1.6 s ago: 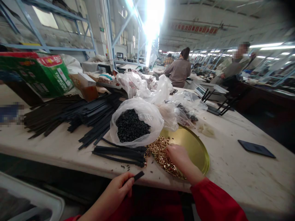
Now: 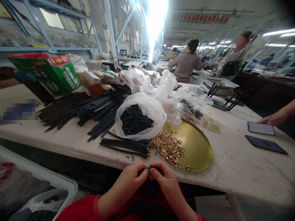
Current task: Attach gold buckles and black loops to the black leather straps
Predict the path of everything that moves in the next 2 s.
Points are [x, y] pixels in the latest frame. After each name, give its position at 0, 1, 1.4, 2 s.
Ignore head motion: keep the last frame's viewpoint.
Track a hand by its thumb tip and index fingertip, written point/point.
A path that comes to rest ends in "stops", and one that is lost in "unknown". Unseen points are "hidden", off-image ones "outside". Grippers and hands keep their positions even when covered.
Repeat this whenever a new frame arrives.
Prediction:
black leather strap: [145, 171] [141, 180] [139, 183] [144, 188]
gold buckle: [149, 168] [146, 177] [146, 179] hidden
left hand: [148, 172]/[149, 178] [143, 177]/[140, 178] [141, 179]/[140, 180] [143, 189]/[143, 188]
right hand: [152, 168]/[153, 167] [143, 186]/[145, 181] [143, 189]/[147, 183] [144, 186]/[144, 188]

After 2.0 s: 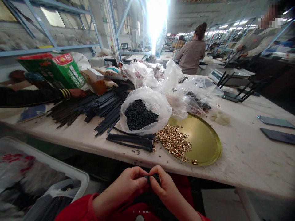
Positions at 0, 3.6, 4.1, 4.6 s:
black leather strap: [150, 179] hidden hidden [143, 193]

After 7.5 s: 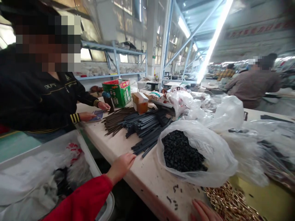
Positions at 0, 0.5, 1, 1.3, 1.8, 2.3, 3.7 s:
black leather strap: hidden hidden [133, 151] [153, 204] outside [169, 216] outside
left hand: [133, 159]/[135, 159] [152, 142]/[149, 140] [136, 148]/[132, 148] [122, 197]/[117, 199] outside [181, 206]/[182, 213] outside

